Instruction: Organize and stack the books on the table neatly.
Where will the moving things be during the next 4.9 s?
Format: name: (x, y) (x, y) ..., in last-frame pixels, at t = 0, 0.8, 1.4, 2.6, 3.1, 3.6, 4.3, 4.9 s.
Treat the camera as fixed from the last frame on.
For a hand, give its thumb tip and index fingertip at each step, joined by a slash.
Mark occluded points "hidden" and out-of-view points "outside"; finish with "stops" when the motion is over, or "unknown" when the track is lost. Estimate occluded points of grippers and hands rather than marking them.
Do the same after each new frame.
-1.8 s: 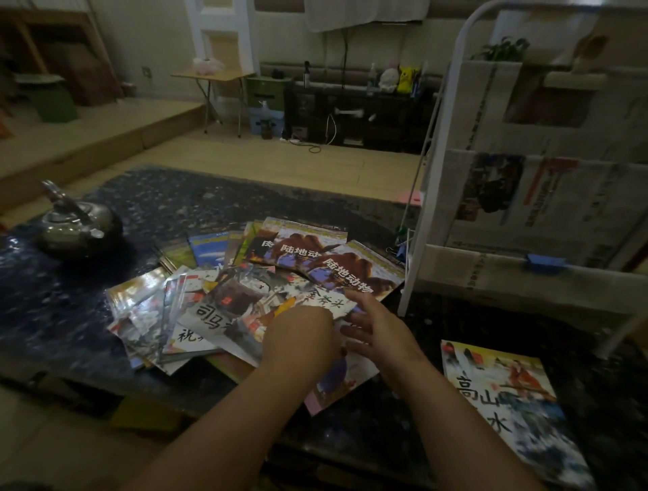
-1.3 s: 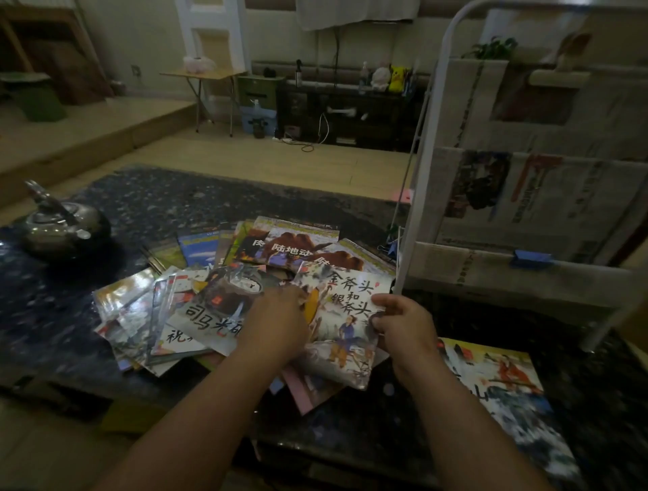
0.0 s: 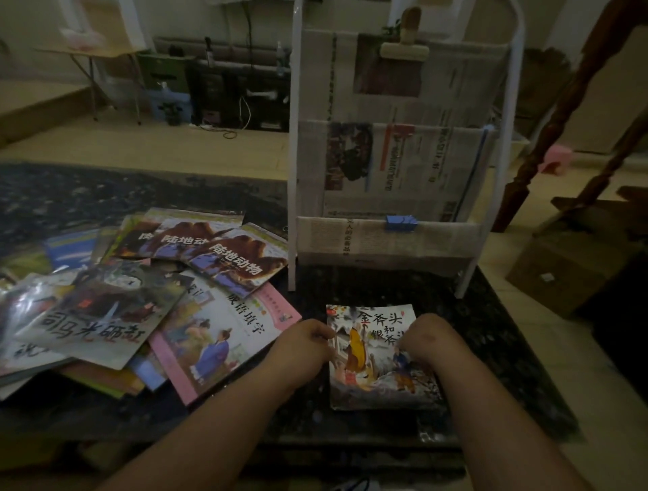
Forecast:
Golden Axe and Silver Axe picture book (金斧头和银斧头): (381, 356) (377, 357) (344, 366) (344, 366) (344, 366) (344, 366) hidden hidden
grey Sima Guang picture book (司马光砸缸): (106, 312) (106, 312) (106, 312) (162, 299) (228, 302) (336, 328) (386, 354) (382, 356)
left hand: (334, 350)/(338, 334) (333, 360)/(337, 341) (252, 305)/(249, 286) (194, 304)/(186, 315) (195, 289)/(197, 280) (291, 325)/(296, 305) (342, 349)/(348, 325) (340, 352)/(342, 332)
right hand: (400, 342)/(405, 340) (390, 341)/(404, 340) (302, 303)/(314, 292) (219, 277)/(197, 289) (278, 293)/(269, 276) (362, 319)/(368, 309) (409, 340)/(415, 346) (401, 344)/(404, 344)

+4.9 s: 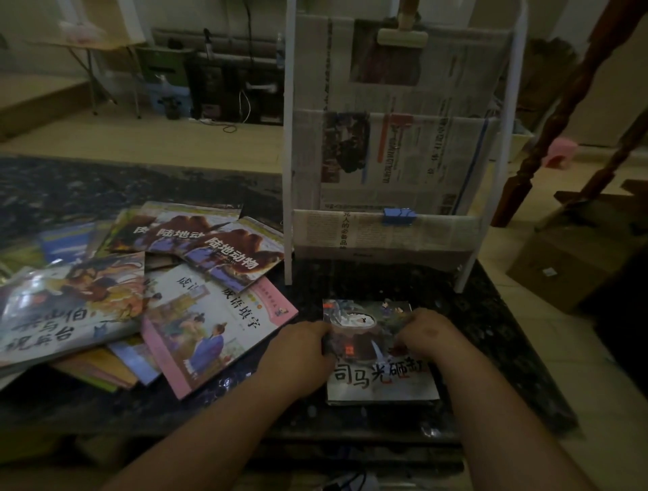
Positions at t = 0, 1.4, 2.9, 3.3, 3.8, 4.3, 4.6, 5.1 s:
grey Sima Guang picture book (司马光砸缸): (377, 350) (293, 358) (293, 358) (293, 358) hidden hidden hidden hidden
Butterfly Lovers picture book (梁山伯与祝英台): (73, 309) (73, 309) (223, 300) (301, 311) (370, 339) (377, 349) stops
left hand: (336, 347)/(338, 326) (202, 306)/(201, 290) (178, 289)/(184, 284) (260, 305)/(262, 293) (320, 334)/(325, 315) (328, 343)/(335, 326) (323, 343)/(333, 324) (326, 354)/(336, 328)
right hand: (398, 339)/(401, 339) (267, 306)/(268, 289) (281, 290)/(266, 269) (356, 293)/(350, 281) (402, 317)/(399, 327) (376, 322)/(402, 333) stops

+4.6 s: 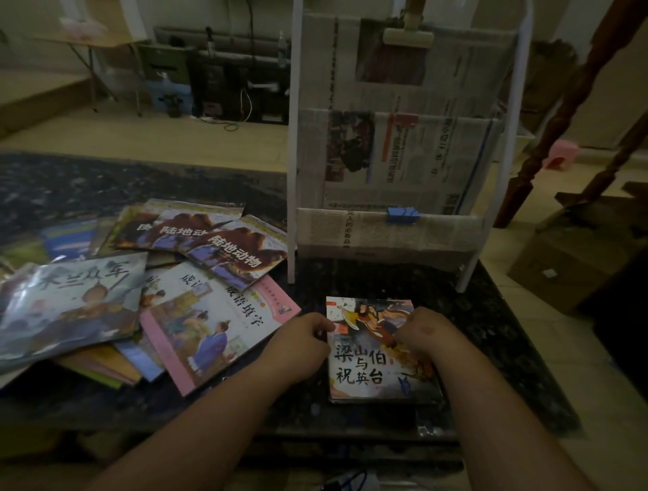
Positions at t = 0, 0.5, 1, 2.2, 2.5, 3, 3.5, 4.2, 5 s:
Butterfly Lovers picture book (梁山伯与祝英台): (380, 348) (379, 349) (358, 348) (358, 348) (358, 348) (358, 348) (358, 348) (358, 348) hidden
Mulan picture book (木兰从军): (71, 307) (71, 307) (71, 307) (58, 306) (62, 307) (117, 297) (215, 289) (338, 315) (378, 348)
left hand: (327, 342)/(336, 322) (329, 352)/(339, 327) (299, 326)/(306, 305) (150, 309)/(158, 290) (134, 301)/(144, 279) (201, 295)/(189, 293) (179, 286)/(189, 277) (297, 310)/(299, 300) (329, 341)/(333, 326)
right hand: (382, 324)/(402, 331) (384, 323)/(399, 331) (338, 297)/(341, 284) (209, 300)/(215, 286) (204, 303)/(208, 290) (227, 253)/(196, 278) (284, 288)/(262, 266) (383, 306)/(377, 300) (383, 333)/(403, 332)

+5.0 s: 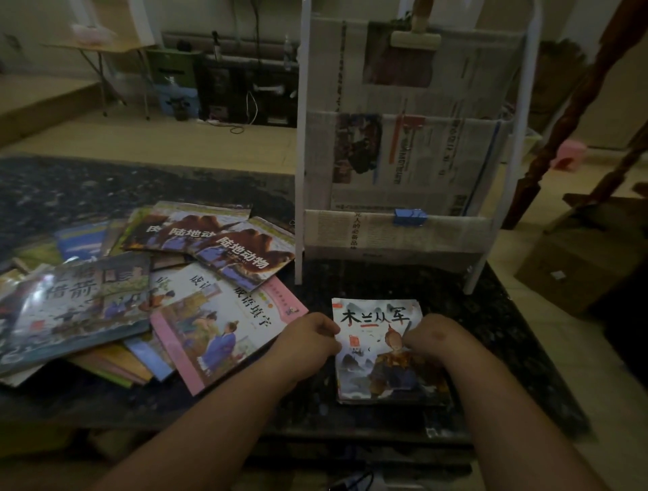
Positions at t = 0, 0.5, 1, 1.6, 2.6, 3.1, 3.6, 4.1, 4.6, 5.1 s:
Mulan picture book (木兰从军): (387, 349) (386, 350) (358, 350) (358, 350) (358, 350) (358, 350) (358, 350) hidden hidden hidden
Straw Boats Borrow Arrows picture book (草船借箭): (81, 306) (81, 306) (81, 306) (81, 306) (178, 294) (244, 299) (321, 307) (385, 342) (387, 349) (387, 349)
left hand: (337, 342)/(341, 327) (334, 351)/(339, 327) (293, 313)/(298, 296) (176, 302)/(172, 285) (218, 305)/(221, 302) (192, 293)/(202, 278) (259, 304)/(273, 295) (331, 328)/(335, 316) (336, 341)/(338, 316) (333, 347)/(340, 314)
right hand: (390, 335)/(411, 333) (388, 332)/(413, 334) (339, 299)/(344, 294) (241, 297)/(247, 291) (243, 266)/(221, 276) (298, 295)/(276, 280) (374, 296)/(357, 283) (415, 327)/(412, 326) (415, 325)/(417, 331) (409, 359)/(406, 336)

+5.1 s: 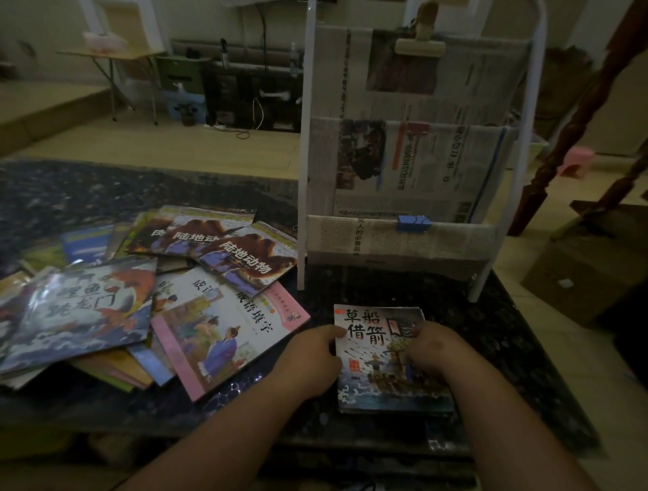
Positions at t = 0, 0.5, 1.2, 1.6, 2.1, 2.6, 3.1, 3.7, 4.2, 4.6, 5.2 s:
orange carp picture book (鲤鱼跳龙门): (84, 311) (84, 311) (84, 311) (84, 311) (111, 318) (186, 309) (267, 310) (378, 339) (391, 357) stops
left hand: (334, 355)/(342, 321) (340, 356)/(345, 326) (255, 309)/(257, 285) (183, 306)/(163, 281) (168, 298)/(167, 298) (240, 310)/(237, 313) (221, 305)/(229, 298) (329, 340)/(331, 324) (338, 349)/(341, 330) (340, 347)/(345, 322) (338, 347)/(344, 323)
right hand: (412, 368)/(409, 344) (395, 341)/(403, 324) (301, 306)/(304, 285) (255, 304)/(256, 288) (248, 304)/(250, 290) (256, 270)/(230, 293) (303, 298)/(294, 288) (407, 339)/(404, 333) (416, 349)/(425, 349) (413, 352)/(420, 338) (402, 333)/(404, 325)

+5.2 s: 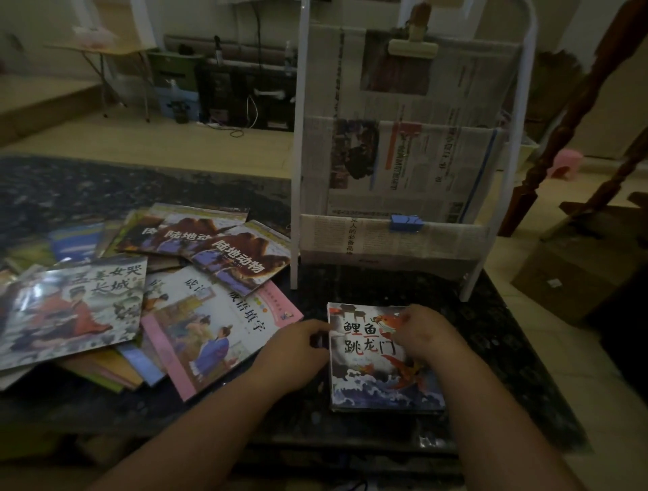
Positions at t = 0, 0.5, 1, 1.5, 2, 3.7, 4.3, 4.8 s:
Meng Jiangnu picture book with red-robed woman (孟姜女哭长城): (75, 311) (75, 311) (75, 311) (86, 316) (165, 313) (385, 350) (382, 355) (376, 356)
left hand: (331, 345)/(337, 322) (264, 305)/(262, 286) (184, 290)/(177, 282) (156, 303)/(142, 263) (205, 300)/(191, 272) (339, 347)/(344, 333) (331, 343)/(339, 320) (315, 326)/(317, 305)
right hand: (394, 332)/(397, 324) (306, 302)/(311, 285) (248, 303)/(257, 291) (236, 304)/(246, 293) (228, 270)/(210, 277) (416, 338)/(417, 334) (395, 344)/(409, 330) (372, 328)/(377, 306)

